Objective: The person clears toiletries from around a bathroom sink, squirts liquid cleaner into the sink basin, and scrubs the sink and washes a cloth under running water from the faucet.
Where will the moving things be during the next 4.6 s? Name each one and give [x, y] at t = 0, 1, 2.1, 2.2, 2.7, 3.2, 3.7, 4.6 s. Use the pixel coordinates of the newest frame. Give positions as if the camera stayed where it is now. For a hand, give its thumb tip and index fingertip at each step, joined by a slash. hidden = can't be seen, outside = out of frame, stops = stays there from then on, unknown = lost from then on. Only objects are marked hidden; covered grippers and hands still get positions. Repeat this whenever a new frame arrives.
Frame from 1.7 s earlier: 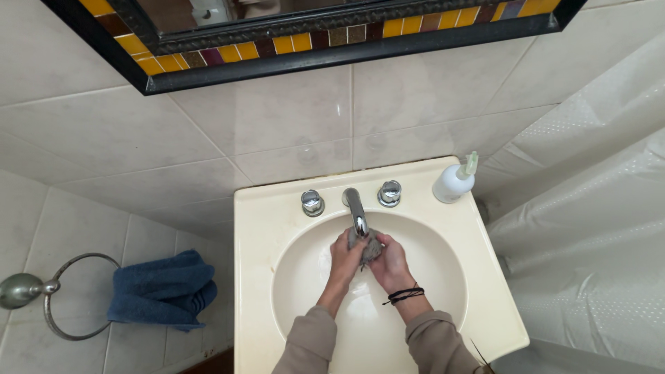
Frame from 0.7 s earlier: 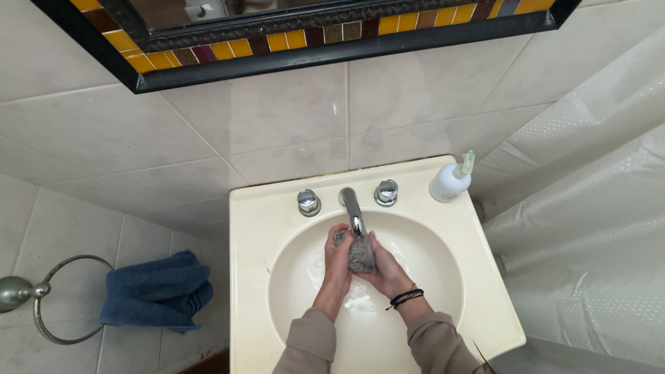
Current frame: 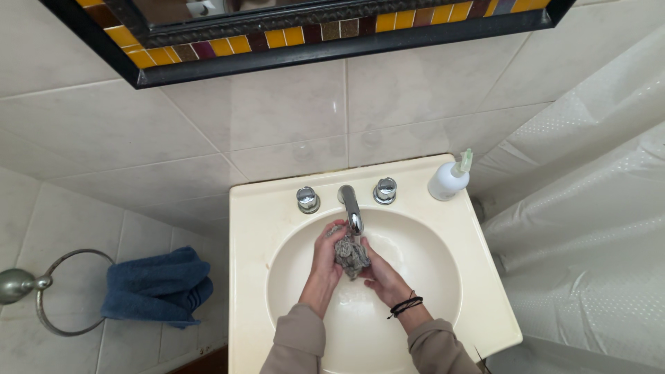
grey cleaning cloth: [351, 256] [365, 286] [371, 245] [369, 248] [365, 260] [365, 260] [380, 275] [356, 220]
left hand: [344, 230]/[344, 221] [363, 245]/[360, 265] [348, 243]/[345, 232] [344, 240]/[346, 234] [339, 240]/[343, 242] [325, 240]/[326, 238] [361, 259]/[354, 252] [348, 219]/[350, 195]
right hand: [365, 240]/[349, 254] [360, 295]/[371, 296] [383, 244]/[387, 249] [383, 244]/[386, 253] [369, 250]/[372, 245] [388, 233]/[388, 236] [377, 271]/[384, 247] [360, 225]/[359, 202]

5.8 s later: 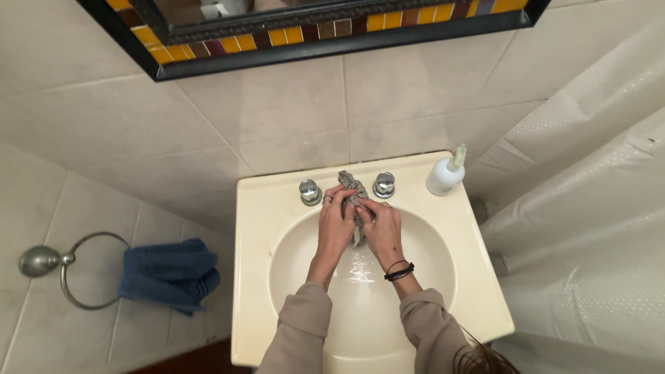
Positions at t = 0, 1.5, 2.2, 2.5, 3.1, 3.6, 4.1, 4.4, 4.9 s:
grey cleaning cloth: [354, 199] [354, 230] [352, 230] [353, 228] [357, 229] [359, 229] [359, 230] [360, 229] [376, 232]
left hand: [350, 204]/[353, 194] [341, 192]/[332, 182] [342, 194]/[332, 183] [343, 191]/[335, 180] stops
right hand: [359, 209]/[361, 199] [353, 186]/[344, 179] [353, 192]/[352, 182] [355, 196]/[354, 186] [362, 210]/[359, 201] [346, 175]/[345, 174] [357, 197]/[359, 181] [371, 218]/[363, 200] [403, 221]/[400, 199]

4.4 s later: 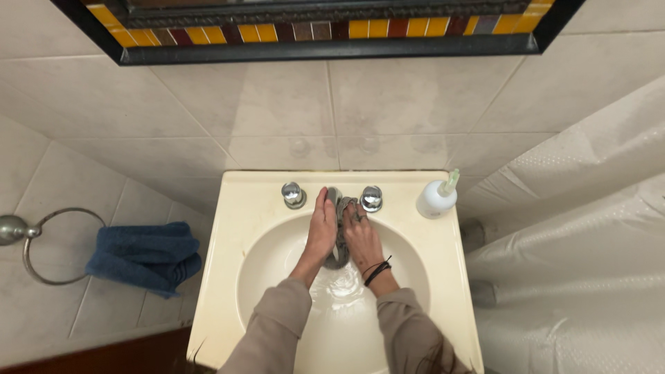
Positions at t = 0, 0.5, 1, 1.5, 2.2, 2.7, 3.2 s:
grey cleaning cloth: [341, 239] [356, 245] [359, 240] [365, 256] [336, 241] stops
right hand: [354, 229]/[349, 208] [386, 237]/[386, 214] [387, 210]/[386, 189] [410, 255]/[416, 234] [347, 216]/[334, 194] [339, 196]/[331, 183] [351, 235]/[338, 219]

